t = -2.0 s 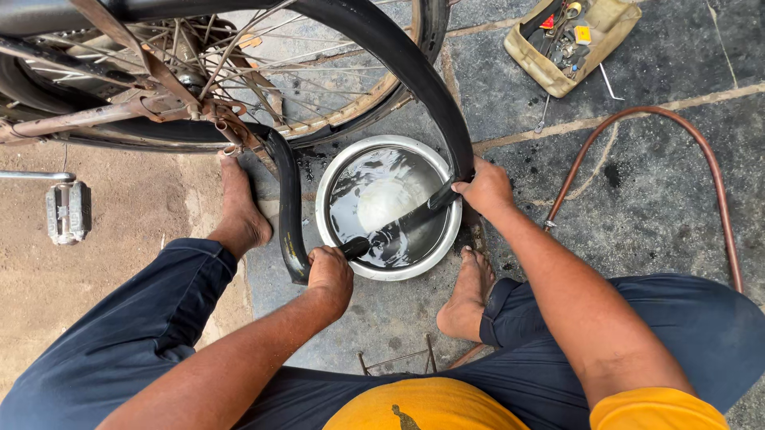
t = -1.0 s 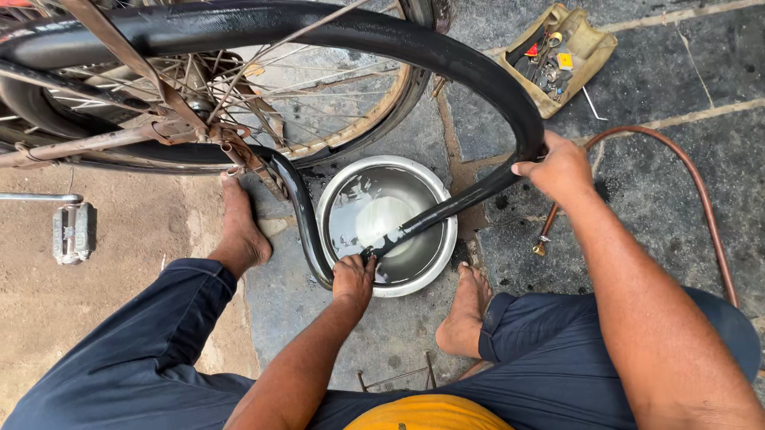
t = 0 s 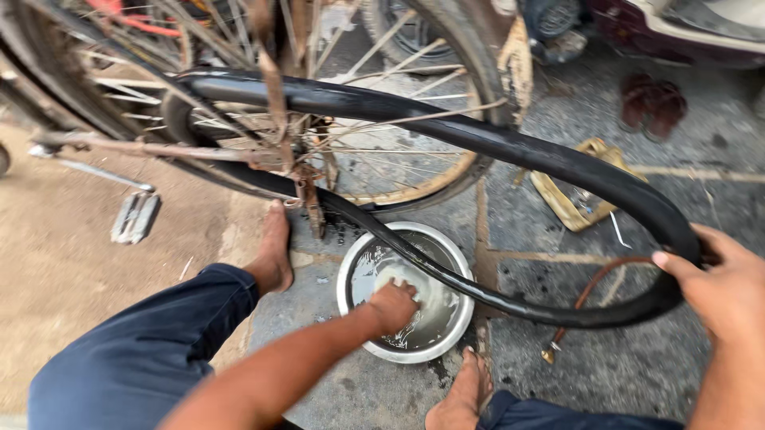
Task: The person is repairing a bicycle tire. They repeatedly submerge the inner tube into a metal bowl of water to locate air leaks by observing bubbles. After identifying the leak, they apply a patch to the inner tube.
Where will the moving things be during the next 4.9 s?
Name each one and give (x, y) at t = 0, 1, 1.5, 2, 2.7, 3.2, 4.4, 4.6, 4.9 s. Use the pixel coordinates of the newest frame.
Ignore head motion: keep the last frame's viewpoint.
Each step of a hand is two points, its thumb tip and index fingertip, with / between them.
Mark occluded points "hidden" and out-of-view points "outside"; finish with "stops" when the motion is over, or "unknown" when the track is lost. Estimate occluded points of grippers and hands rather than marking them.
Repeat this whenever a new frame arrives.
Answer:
black rubber inner tube: (526, 152) (410, 113) (400, 113) (423, 124) (477, 163) (594, 146) (474, 135) (500, 162) (513, 178)
left hand: (403, 317)/(419, 303) (80, 114)/(65, 91) (102, 133)/(55, 105) (73, 126)/(47, 126) (233, 195)/(240, 175) (527, 420)/(523, 316) (446, 195)/(421, 147) (460, 212)/(450, 164) (458, 221)/(455, 188)
right hand: (657, 257)/(685, 233) (605, 242)/(628, 237) (563, 204)/(595, 193) (503, 197)/(542, 175) (597, 317)/(611, 284) (622, 317)/(640, 322) (554, 125)/(520, 147) (467, 250)/(477, 252) (419, 319)/(413, 298)

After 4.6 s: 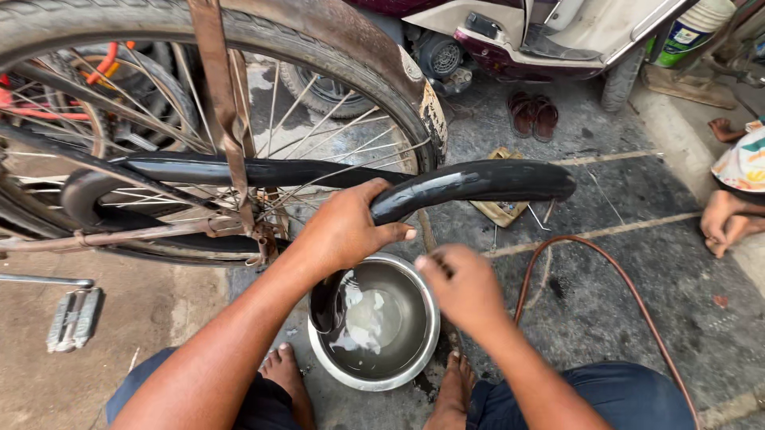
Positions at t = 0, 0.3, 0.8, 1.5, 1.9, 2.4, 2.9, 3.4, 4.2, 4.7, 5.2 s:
black rubber inner tube: (430, 188) (444, 198) (446, 201) (439, 207) (445, 168) (442, 182) (383, 146) (373, 162) (393, 156) (373, 146) (346, 132)
round metal bowl: (373, 321) (373, 321) (373, 321) (373, 321) (373, 321) (373, 321) (373, 321) (381, 316) (407, 234) (391, 166) (387, 144)
left hand: (409, 235)/(392, 196) (410, 243)/(400, 215) (416, 244)/(411, 219) (419, 245)/(415, 219) (436, 197)/(399, 172) (398, 142)/(343, 127) (350, 309)/(328, 318) (330, 326)/(311, 336) (315, 322)/(298, 329) unknown
right hand: (422, 266)/(431, 265) (395, 342)/(385, 324) (466, 276)/(465, 245) (478, 242)/(495, 181) (623, 240)/(641, 197) (494, 371)/(490, 360) (440, 377)/(436, 367) (433, 350)/(430, 340) (424, 275)/(424, 271) (392, 205)/(392, 204) (393, 178)/(391, 179)

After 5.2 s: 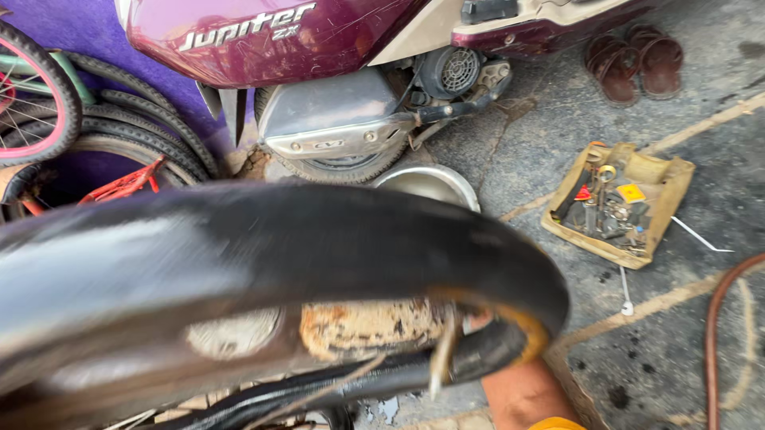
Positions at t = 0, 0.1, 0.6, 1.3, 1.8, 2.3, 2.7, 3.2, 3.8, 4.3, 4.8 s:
black rubber inner tube: (347, 239) (328, 207) outside (549, 422) (537, 407) (540, 394) (539, 371) (497, 296) (492, 281) (502, 334) outside
round metal bowl: (421, 205) (417, 216) (415, 218) stops
left hand: (128, 367)/(95, 374) (116, 338)/(77, 341) outside outside outside outside outside (481, 406)/(448, 348) (458, 362)/(441, 303) outside/(437, 360) outside
right hand: (444, 241)/(443, 240) (449, 245)/(448, 244) (660, 413)/(620, 356) (683, 336)/(668, 330) (718, 333)/(692, 334) (726, 322)/(715, 318) (699, 306)/(673, 301) (644, 290)/(640, 284) (639, 295)/(644, 286) (624, 318)/(639, 288) (670, 325)/(673, 292)

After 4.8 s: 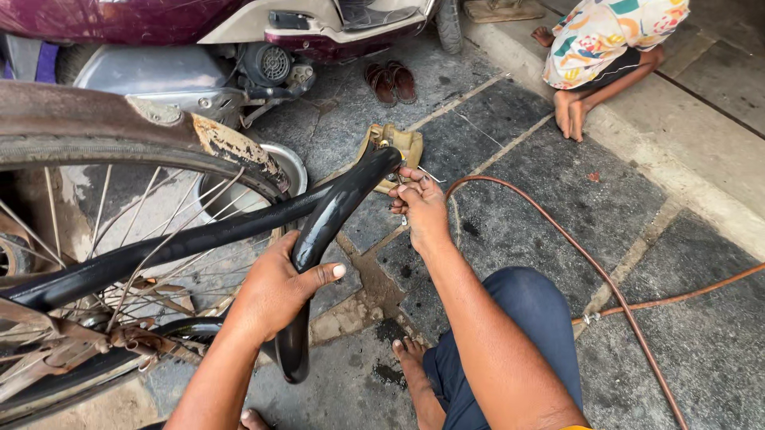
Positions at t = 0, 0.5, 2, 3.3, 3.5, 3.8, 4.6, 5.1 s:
black rubber inner tube: (332, 213) (324, 224) (352, 292) (374, 292) (393, 250) (394, 235) (368, 254) (421, 301)
left hand: (344, 271)/(320, 242) (339, 272)/(311, 248) (366, 327)/(358, 304) (375, 323)/(381, 311) (383, 291)/(383, 285) (384, 316)/(384, 308) (357, 295)/(358, 287) (402, 344)/(390, 355)
right hand: (402, 188)/(402, 173) (403, 235)/(397, 224) (385, 253)/(350, 263) (377, 237)/(379, 240) (409, 205)/(417, 205) (412, 235)/(422, 238) (394, 194)/(410, 199) (448, 235)/(463, 242)

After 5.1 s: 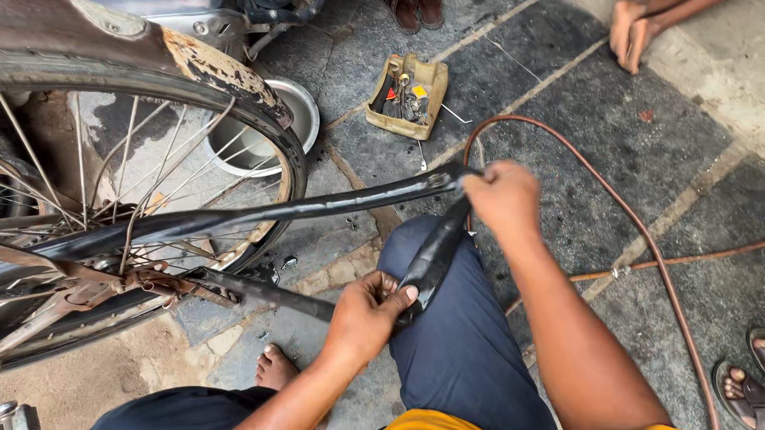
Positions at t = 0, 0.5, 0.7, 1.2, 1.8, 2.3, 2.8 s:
black rubber inner tube: (436, 251) (426, 257) (430, 251) (434, 253) (374, 220) (380, 221) (430, 253)
left hand: (414, 294)/(401, 303) (410, 289)/(387, 287) (411, 287)/(387, 283) (420, 287)/(394, 286) (425, 287)/(399, 283) (427, 292)/(408, 280) (413, 293)/(399, 286)
right hand: (470, 180)/(487, 189) (469, 236)/(453, 248) (484, 265)/(464, 272) (459, 283)/(448, 286) (435, 209)/(423, 157) (411, 210)/(398, 158) (460, 201)/(462, 222)

